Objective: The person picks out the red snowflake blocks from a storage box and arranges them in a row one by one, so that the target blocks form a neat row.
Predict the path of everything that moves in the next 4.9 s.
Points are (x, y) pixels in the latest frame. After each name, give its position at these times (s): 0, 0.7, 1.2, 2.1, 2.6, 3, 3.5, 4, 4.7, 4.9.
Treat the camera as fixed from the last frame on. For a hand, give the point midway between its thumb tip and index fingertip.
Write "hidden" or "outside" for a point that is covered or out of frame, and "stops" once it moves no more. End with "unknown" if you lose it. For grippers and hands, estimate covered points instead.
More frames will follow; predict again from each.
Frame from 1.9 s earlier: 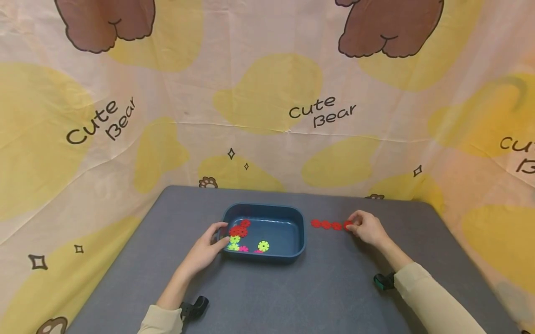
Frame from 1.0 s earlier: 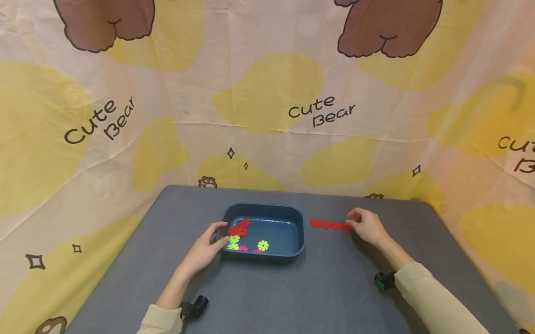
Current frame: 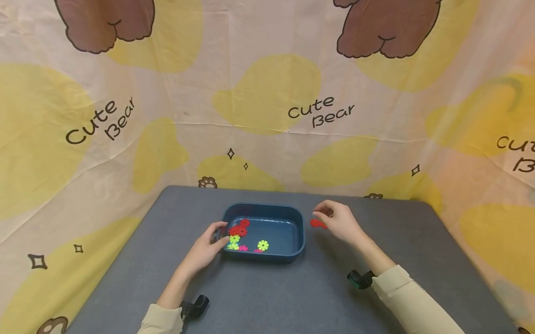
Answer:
red snowflake block: (242, 232) (242, 232) (242, 232) (242, 232) (241, 232) (243, 230) (243, 229) (245, 226) (268, 224) (275, 226)
right hand: (311, 215) (283, 216) (266, 219) (243, 225) (239, 228) (237, 232) (239, 233) (244, 228) (264, 225) (273, 225)

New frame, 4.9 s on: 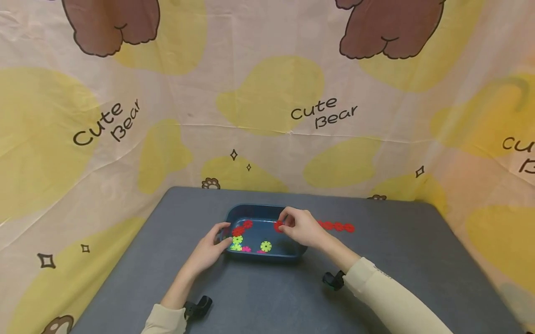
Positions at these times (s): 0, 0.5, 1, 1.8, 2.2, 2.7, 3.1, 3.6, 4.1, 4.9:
red snowflake block: (278, 226) (299, 228) (325, 225) (358, 222) (361, 229) stops
right hand: (276, 226) (297, 228) (325, 227) (356, 223) (358, 228) (358, 228) (358, 224) (343, 220) (321, 220) (285, 224)

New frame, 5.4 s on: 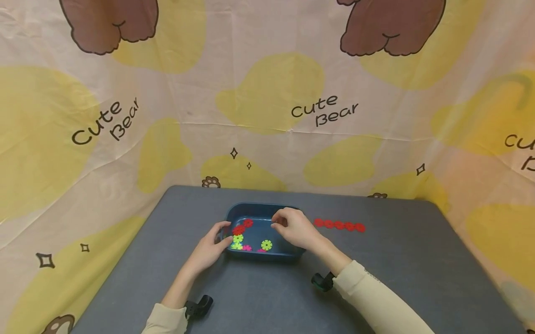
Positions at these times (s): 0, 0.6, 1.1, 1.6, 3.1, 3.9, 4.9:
red snowflake block: (237, 231) (237, 231) (237, 231) (238, 230) (245, 228) (265, 224) (302, 221)
right hand: (269, 227) (253, 227) (242, 229) (234, 228) (240, 231) (259, 226) (298, 223)

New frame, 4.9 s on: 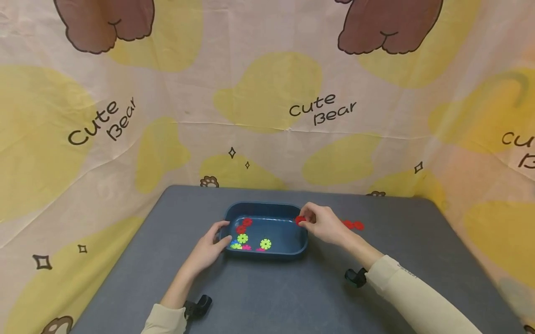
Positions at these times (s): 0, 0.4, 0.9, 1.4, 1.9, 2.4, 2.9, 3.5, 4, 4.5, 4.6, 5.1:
red snowflake block: (301, 220) (325, 223) (351, 223) (372, 223) stops
right hand: (297, 222) (322, 226) (348, 226) (369, 222) (366, 225) (366, 224) (352, 215) (317, 212) (293, 215) (271, 218) (267, 218) (246, 221)

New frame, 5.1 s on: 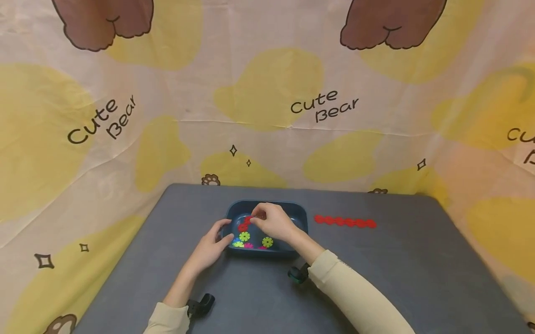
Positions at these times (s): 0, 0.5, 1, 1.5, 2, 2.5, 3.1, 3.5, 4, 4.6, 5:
red snowflake block: (242, 227) (242, 227) (242, 228) (242, 228) (245, 229) (254, 225) (282, 225) (302, 223) (338, 220) (368, 218) (379, 221)
right hand: (247, 220) (238, 221) (238, 226) (238, 230) (239, 230) (250, 227) (277, 227) (297, 226) (334, 222) (364, 218) (375, 220)

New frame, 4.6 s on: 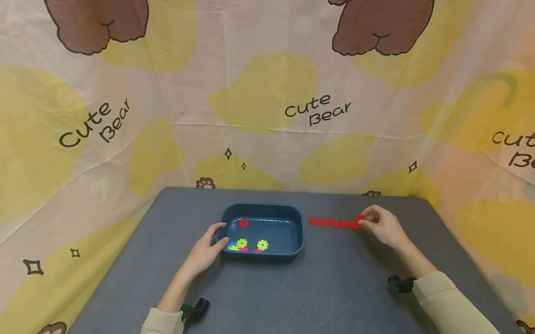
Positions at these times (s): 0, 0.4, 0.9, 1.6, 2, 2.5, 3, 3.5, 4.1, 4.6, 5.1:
red snowflake block: (361, 220) (372, 222) (377, 224) stops
right hand: (358, 220) (368, 222) (374, 225) (369, 217) (356, 209) (327, 211) (299, 214) (283, 218) (259, 218) (247, 219) (242, 220)

